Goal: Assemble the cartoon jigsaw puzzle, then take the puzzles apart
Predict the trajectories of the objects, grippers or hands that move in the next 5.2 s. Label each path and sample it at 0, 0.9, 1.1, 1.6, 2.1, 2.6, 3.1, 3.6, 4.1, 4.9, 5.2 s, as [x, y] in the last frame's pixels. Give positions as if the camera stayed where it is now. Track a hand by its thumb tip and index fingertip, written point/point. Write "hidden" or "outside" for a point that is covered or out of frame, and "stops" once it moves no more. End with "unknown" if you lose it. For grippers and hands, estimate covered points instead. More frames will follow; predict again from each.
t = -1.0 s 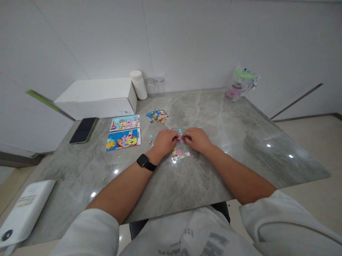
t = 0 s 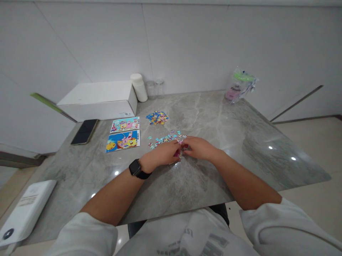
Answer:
pastel turquoise and pink jigsaw pieces: [177, 140] [173, 146] [173, 146] [172, 146] [172, 143] [173, 145] [174, 147] [174, 146] [172, 146] [167, 147] [170, 145]
left hand: [179, 158]/[179, 155] [172, 146]/[175, 147] [172, 144]/[174, 144] [166, 142]/[170, 141] [164, 147]/[164, 147] [169, 143]/[170, 145] [174, 142]/[175, 144] [173, 143]/[175, 143] [169, 137]/[171, 137] [156, 140]/[157, 133] [153, 153]/[154, 144]
right hand: [185, 152]/[181, 150] [177, 154]/[174, 151] [176, 152]/[174, 150] [174, 158]/[172, 155] [178, 150]/[176, 150] [177, 146]/[176, 144] [178, 142]/[179, 145] [178, 141]/[179, 144] [175, 155]/[172, 154] [182, 141]/[177, 138] [189, 140]/[184, 133]

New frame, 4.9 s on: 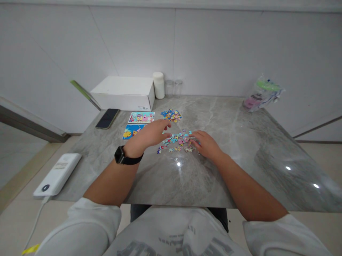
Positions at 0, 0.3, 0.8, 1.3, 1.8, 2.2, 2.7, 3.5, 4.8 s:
pastel turquoise and pink jigsaw pieces: [178, 143] [180, 142] [182, 143] [179, 139] [191, 141] [202, 141] [204, 130] [200, 120] hidden
left hand: [169, 135]/[170, 129] [164, 147]/[165, 139] [181, 158]/[176, 137] [181, 146]/[177, 131] [193, 155]/[186, 132] [206, 151]/[199, 131] [205, 135]/[202, 124] [197, 109]/[198, 111] [200, 108]/[199, 107]
right hand: [192, 140]/[188, 137] [200, 141]/[195, 134] [187, 157]/[187, 137] [183, 141]/[178, 132] [199, 131]/[194, 126] [208, 143]/[205, 133] [200, 140]/[202, 125] [197, 125]/[201, 114] [192, 121]/[195, 110]

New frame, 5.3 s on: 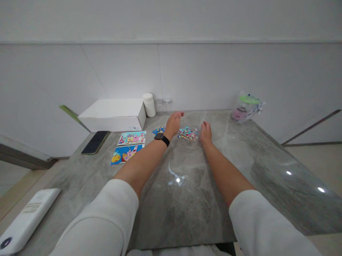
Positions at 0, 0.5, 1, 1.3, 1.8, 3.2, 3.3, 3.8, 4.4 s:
left hand: [179, 113]/[184, 115] [157, 140]/[156, 149] [168, 159]/[164, 167] [169, 159]/[166, 167] [167, 158]/[166, 166] [169, 161]/[167, 168] [169, 161]/[167, 168] [170, 163]/[169, 162] [138, 162]/[138, 155]
right hand: [202, 125]/[202, 122] [192, 133]/[188, 134] [170, 159]/[170, 163] [170, 160]/[170, 166] [169, 164]/[168, 168] [170, 165]/[168, 170] [170, 165]/[169, 170] [168, 165]/[170, 169] [172, 156]/[172, 158]

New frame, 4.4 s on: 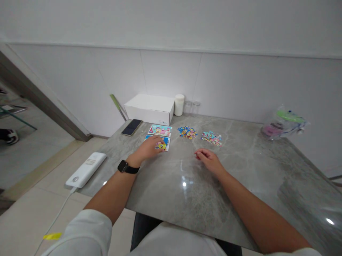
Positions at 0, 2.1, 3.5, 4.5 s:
dark blue cartoon picture card: [160, 144] [160, 130] stops
pastel turquoise cartoon picture card: [160, 131] [162, 137] [158, 143] [156, 143]
right hand: [197, 153]/[194, 155] [175, 137]/[175, 137] [163, 148]/[167, 139] [207, 132]/[212, 128]

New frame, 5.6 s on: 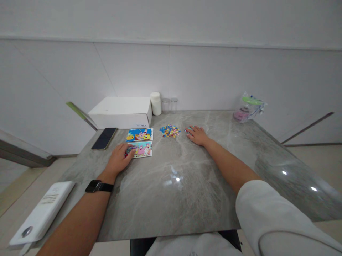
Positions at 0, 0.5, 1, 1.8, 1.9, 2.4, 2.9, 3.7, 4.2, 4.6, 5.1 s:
pastel turquoise and pink jigsaw pieces: [189, 131] [205, 145] [216, 148] [221, 150] [221, 150] [223, 150] [216, 149] stops
left hand: [135, 150]/[134, 147] [136, 151]/[135, 148] [192, 147]/[192, 135] [222, 160]/[215, 142] [222, 158]/[216, 142] [225, 156]/[219, 141] [175, 137]/[173, 146] [173, 158]/[163, 165] [175, 159]/[166, 167] stops
right hand: [187, 135]/[186, 129] [207, 150]/[203, 143] [223, 141]/[216, 136] [230, 135]/[218, 134] [231, 133]/[218, 133] [233, 132]/[223, 133] [226, 139]/[223, 139] [215, 142]/[212, 141] [213, 146]/[210, 144] [213, 147]/[208, 144] [214, 146]/[212, 146]

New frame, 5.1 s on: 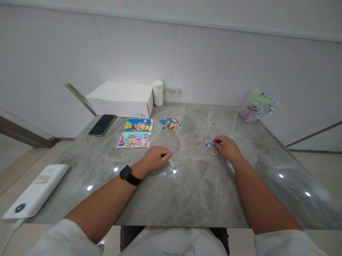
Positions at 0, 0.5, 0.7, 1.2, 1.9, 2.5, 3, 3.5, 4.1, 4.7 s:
single turquoise jigsaw piece: hidden [215, 138] [200, 135] [171, 145] [170, 147] [173, 144] stops
left hand: [172, 153]/[164, 161] [173, 154]/[164, 161] [172, 152]/[166, 159] [169, 145]/[168, 147] [168, 145]/[168, 149] [168, 145]/[168, 147] [171, 152]/[174, 145] [172, 154]/[174, 146] [171, 153]/[174, 145] [170, 149]/[172, 144]
right hand: [214, 143]/[212, 143] [214, 139]/[215, 139] [200, 135]/[203, 135] [172, 146]/[173, 145] [171, 150]/[170, 144] [174, 146]/[172, 143] [176, 145]/[173, 141] [176, 145]/[172, 144] [178, 146]/[173, 142] [214, 118]/[213, 118]

